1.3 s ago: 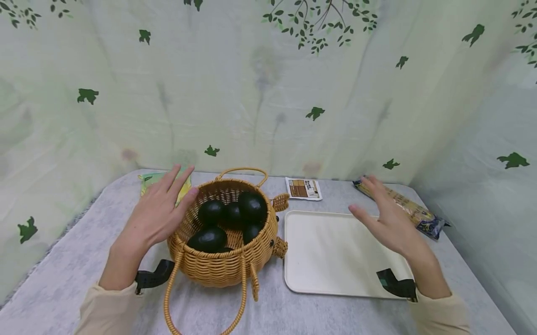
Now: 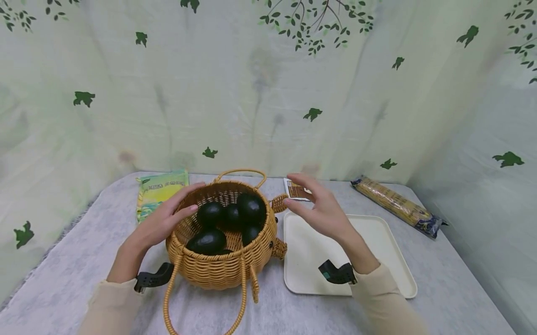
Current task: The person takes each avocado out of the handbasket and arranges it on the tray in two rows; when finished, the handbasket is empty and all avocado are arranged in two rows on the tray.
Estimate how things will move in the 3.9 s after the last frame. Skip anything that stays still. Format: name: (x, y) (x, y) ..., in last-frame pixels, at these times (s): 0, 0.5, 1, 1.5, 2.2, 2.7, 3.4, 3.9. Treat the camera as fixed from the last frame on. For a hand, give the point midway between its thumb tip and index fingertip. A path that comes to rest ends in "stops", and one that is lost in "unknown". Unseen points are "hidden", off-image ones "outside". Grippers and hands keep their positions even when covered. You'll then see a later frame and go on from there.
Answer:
right hand: (279, 189) (247, 186) (217, 183) (195, 192) (195, 201) (193, 210) stops

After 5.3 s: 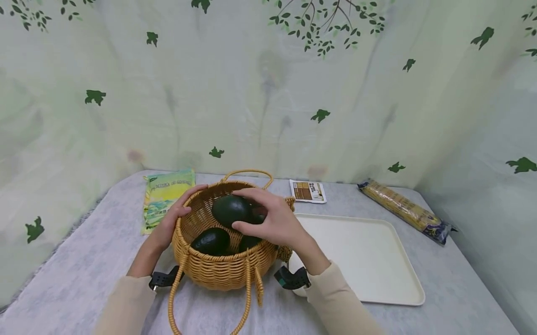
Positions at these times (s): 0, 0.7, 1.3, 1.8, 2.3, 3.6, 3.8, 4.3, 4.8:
dark green avocado: (232, 211) (236, 216) (250, 214) (266, 210) (276, 206) (312, 198) (312, 203) (311, 212) (307, 219)
right hand: (225, 213) (230, 218) (243, 213) (256, 211) (267, 208) (302, 199) (302, 203) (299, 212) (296, 219)

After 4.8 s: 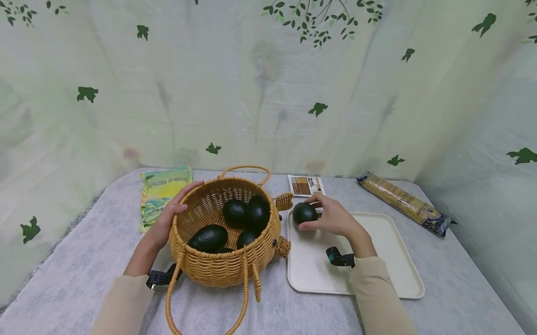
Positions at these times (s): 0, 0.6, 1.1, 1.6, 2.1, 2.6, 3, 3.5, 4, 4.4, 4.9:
right hand: (294, 215) (293, 216) (297, 217) (295, 213) (297, 210) (296, 196) (287, 192) (264, 198) (248, 202) (229, 203) (214, 200)

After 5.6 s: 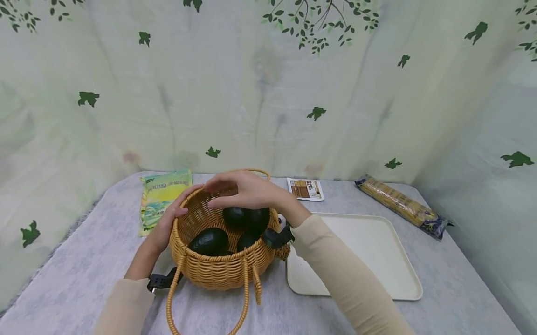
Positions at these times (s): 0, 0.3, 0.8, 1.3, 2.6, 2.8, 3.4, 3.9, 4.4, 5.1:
dark green avocado: (209, 242) (209, 242) (209, 242) (209, 242) (208, 243) (207, 242) (206, 243) (204, 240) (202, 239) (196, 242)
right hand: (200, 196) (195, 193) (190, 199) (195, 218) (200, 235) (201, 234) (201, 236) (199, 231) (196, 233) (196, 235)

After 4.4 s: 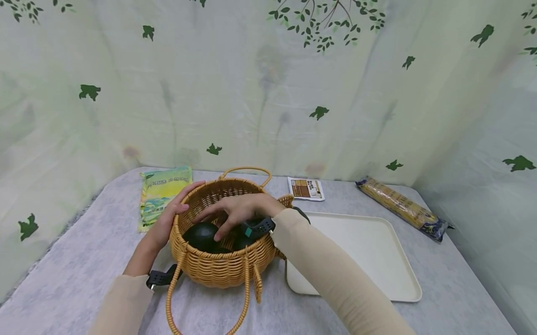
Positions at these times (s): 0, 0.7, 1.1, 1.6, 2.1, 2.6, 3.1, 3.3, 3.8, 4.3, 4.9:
right hand: (197, 230) (197, 232) (196, 234) (189, 237) (189, 239) (189, 240) (190, 241) (191, 238) (190, 222) (195, 233) (181, 242)

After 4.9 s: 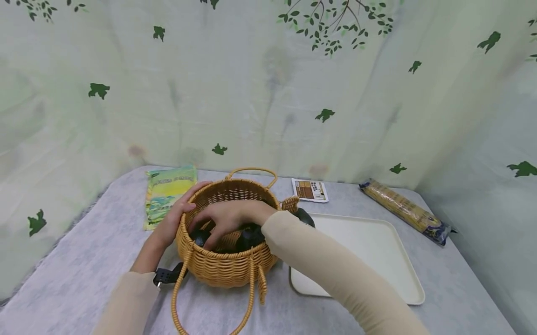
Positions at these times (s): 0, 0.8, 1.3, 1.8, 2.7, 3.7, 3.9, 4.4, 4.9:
dark green avocado: (201, 238) (211, 228) (225, 219) (242, 219) (272, 219) (293, 213) (294, 215) (296, 221) (302, 226)
right hand: (187, 240) (201, 222) (217, 213) (235, 218) (270, 222) (286, 216) (286, 219) (284, 222) (289, 225)

